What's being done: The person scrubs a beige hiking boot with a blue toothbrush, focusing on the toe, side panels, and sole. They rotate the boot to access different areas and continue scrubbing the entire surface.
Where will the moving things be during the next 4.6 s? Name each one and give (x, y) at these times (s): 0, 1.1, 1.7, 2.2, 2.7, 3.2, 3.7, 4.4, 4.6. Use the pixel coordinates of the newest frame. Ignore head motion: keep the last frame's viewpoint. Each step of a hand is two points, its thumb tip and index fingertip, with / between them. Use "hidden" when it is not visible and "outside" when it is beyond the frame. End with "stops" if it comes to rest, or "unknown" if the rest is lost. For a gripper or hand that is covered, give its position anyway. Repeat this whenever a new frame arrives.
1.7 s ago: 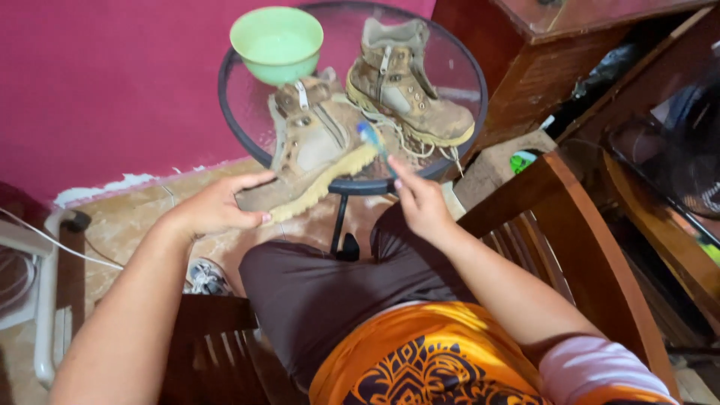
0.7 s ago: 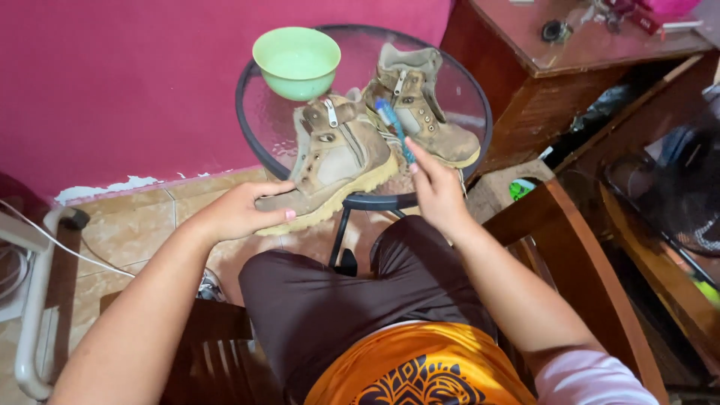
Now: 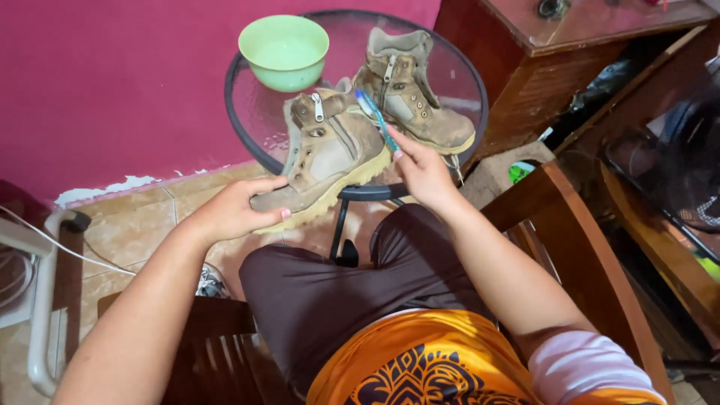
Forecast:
blue toothbrush: (378, 119) (355, 107) (341, 81) (336, 112) (345, 154) (349, 195) (378, 156) (396, 145) (400, 139)
left hand: (284, 220)/(289, 181) (297, 216)/(301, 179) (296, 216)/(303, 178) (294, 211)/(300, 176) (296, 213)/(302, 178) (294, 203)/(297, 172) stops
right hand: (398, 152)/(386, 127) (402, 132)/(379, 121) (384, 92)/(361, 80) (396, 127)/(364, 117) (399, 168)/(366, 161) (394, 212)/(371, 205) (401, 190)/(389, 169) (419, 176)/(407, 154) (421, 168)/(407, 148)

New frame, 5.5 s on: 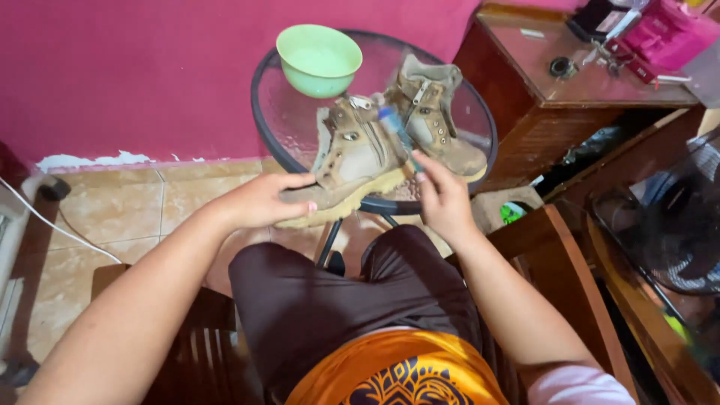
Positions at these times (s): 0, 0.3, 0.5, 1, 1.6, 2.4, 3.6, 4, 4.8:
blue toothbrush: (403, 137) (395, 147) (413, 138) (425, 154) (420, 169) (391, 182) (356, 154) (364, 127) (391, 158)
right hand: (420, 177)/(412, 154) (413, 183)/(405, 160) (430, 177)/(422, 151) (440, 193)/(434, 170) (433, 205)/(427, 186) (409, 216)/(401, 192) (405, 173)/(384, 160) (415, 148)/(388, 135) (425, 192)/(407, 175)

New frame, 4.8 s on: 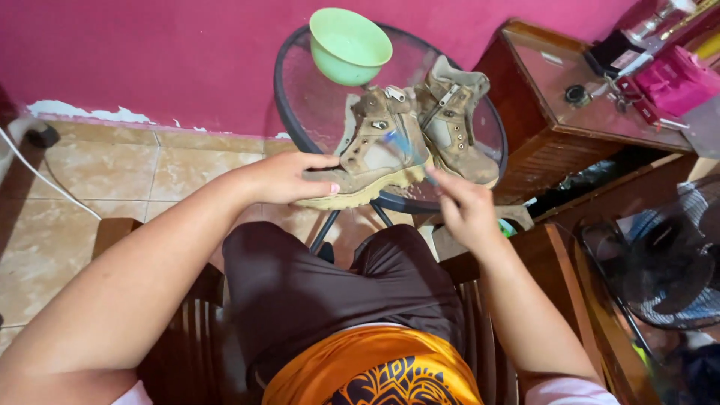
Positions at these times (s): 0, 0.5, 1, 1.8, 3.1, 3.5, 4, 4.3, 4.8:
beige hiking boot: (375, 152) (371, 146) (373, 149) (410, 209) (374, 145) (370, 127) (367, 123) stops
blue toothbrush: (412, 154) (433, 160) (434, 151) (462, 155) (432, 127) (363, 170) (390, 151) (400, 138) (396, 100)
left hand: (337, 189)/(339, 161) (330, 180)/(334, 155) (336, 183)/(339, 158) (349, 234)/(366, 200) (384, 221)/(347, 128) (362, 186)/(333, 112) (353, 169)/(333, 113) (347, 152)/(326, 107) (353, 158)/(331, 106)
right hand: (439, 192)/(425, 173) (446, 197)/(441, 176) (444, 187)/(441, 163) (490, 190)/(449, 193) (401, 154)/(409, 139) (386, 206)/(382, 183) (410, 183)/(402, 164) (413, 174)/(408, 152) (440, 123)/(421, 106)

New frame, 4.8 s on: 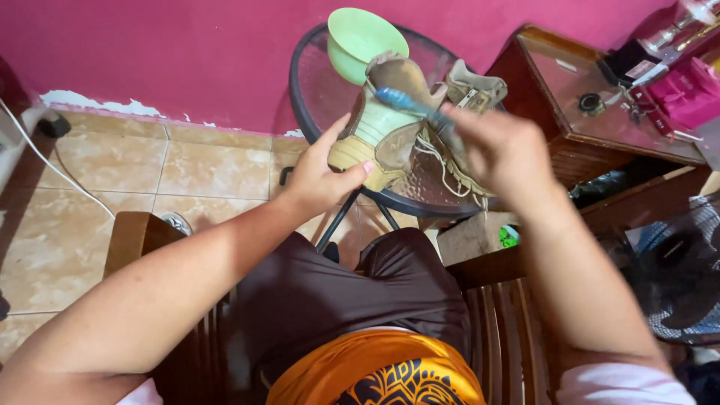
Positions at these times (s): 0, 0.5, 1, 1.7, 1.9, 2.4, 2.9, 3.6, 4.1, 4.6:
beige hiking boot: (385, 126) (386, 126) (385, 126) (381, 130) (377, 124) (362, 115) (358, 116) (351, 113) (346, 121) (340, 122)
blue toothbrush: (416, 109) (427, 60) (467, 46) (426, 127) (452, 116) (419, 114) (354, 134) (394, 147) (407, 142) (403, 131)
left hand: (370, 165)/(349, 112) (369, 166)/(350, 118) (362, 163)/(347, 119) (377, 181)/(349, 117) (367, 174)/(341, 113) (348, 152)/(325, 104) (335, 148)/(317, 105) (316, 138)/(302, 103) (314, 142)/(304, 106) (313, 131)/(297, 122)
right hand: (459, 133)/(442, 116) (472, 63)/(449, 47) (518, 81)/(491, 53) (445, 162)/(444, 141) (456, 156)/(457, 131) (428, 154)/(426, 131) (382, 176)/(370, 155) (405, 192)/(402, 171) (423, 193)/(416, 163) (407, 177)/(408, 150)

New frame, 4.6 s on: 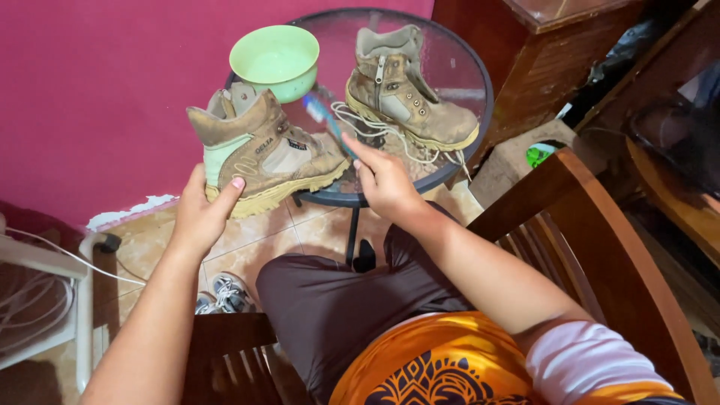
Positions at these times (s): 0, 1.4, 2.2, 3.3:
beige hiking boot: (264, 152) (286, 160) (281, 155) (265, 153)
blue toothbrush: (332, 125) (356, 126) (375, 139) (344, 140)
left hand: (241, 176)/(227, 173) (274, 213)/(241, 165) (271, 191)/(241, 164) (252, 157)/(236, 165)
right hand: (359, 165)/(345, 141) (394, 154)/(371, 138) (410, 168)/(389, 151) (385, 171)/(365, 156)

